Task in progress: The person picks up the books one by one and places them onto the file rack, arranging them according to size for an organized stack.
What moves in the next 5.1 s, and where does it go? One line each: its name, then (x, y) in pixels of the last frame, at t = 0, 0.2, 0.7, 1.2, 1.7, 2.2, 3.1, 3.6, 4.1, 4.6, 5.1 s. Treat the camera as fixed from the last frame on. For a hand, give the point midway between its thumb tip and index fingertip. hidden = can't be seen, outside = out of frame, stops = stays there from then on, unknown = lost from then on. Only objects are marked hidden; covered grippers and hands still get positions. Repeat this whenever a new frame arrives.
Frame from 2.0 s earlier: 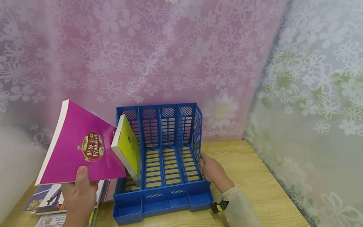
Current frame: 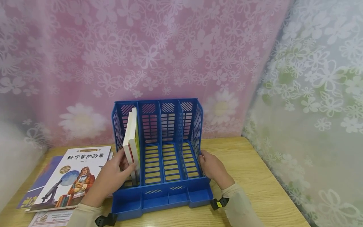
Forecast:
magenta book: (129, 144) (129, 144) (129, 142) (132, 142) (129, 143) (125, 142) (115, 144) stops
yellow-green book: (136, 144) (136, 144) (134, 143) (137, 142) (135, 143) (131, 143) (126, 145) stops
left hand: (139, 156) (136, 155) (133, 152) (136, 154) (135, 155) (130, 153) (109, 158) (103, 179) (105, 185) (102, 186) (101, 174)

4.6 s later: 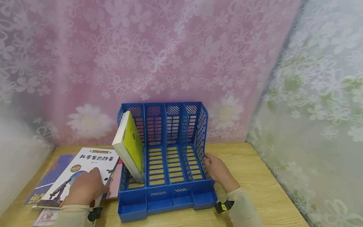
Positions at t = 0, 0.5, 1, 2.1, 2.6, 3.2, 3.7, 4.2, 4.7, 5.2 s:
white illustrated book: (82, 175) (81, 174) (79, 175) hidden (81, 177) (82, 176) (81, 176) (93, 159) (99, 151) (99, 156)
left hand: (107, 186) (107, 174) (108, 180) unknown

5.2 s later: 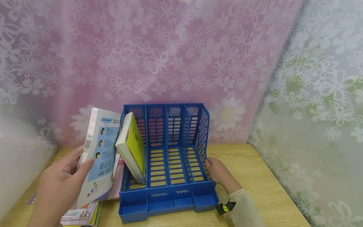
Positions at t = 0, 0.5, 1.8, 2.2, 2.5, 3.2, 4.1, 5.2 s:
magenta book: (124, 146) (126, 145) (137, 146) (134, 145) stops
white illustrated book: (101, 156) (102, 164) (119, 143) (128, 146) (132, 149) (135, 151) (133, 152) (131, 151)
left hand: (97, 150) (106, 158) (117, 143) (128, 147) (133, 150) (140, 155) (140, 167) (139, 160)

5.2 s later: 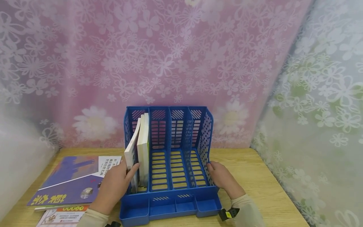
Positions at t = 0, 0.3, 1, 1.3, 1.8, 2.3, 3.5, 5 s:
white illustrated book: (133, 153) (137, 152) (138, 150) (135, 151) (124, 154) stops
left hand: (141, 163) (142, 163) (143, 171) (139, 171) (115, 174) (114, 190) (115, 192) (109, 187)

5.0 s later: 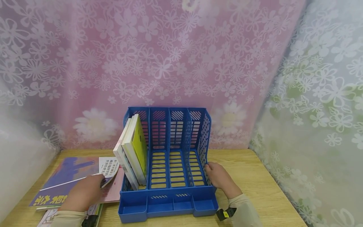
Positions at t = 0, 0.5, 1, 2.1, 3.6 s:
thin purple book: (76, 180) (75, 179) (75, 175) (94, 156) (99, 152)
left hand: (109, 187) (111, 181) (111, 170) (85, 150) (99, 160)

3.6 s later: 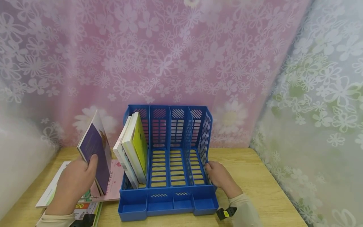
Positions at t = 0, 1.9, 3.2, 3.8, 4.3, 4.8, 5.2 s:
thin purple book: (98, 151) (62, 139) (162, 146) (170, 145) (168, 142) (168, 148) (168, 148)
left hand: (99, 159) (67, 160) (165, 153) (175, 157) (173, 156) (138, 156) (122, 171)

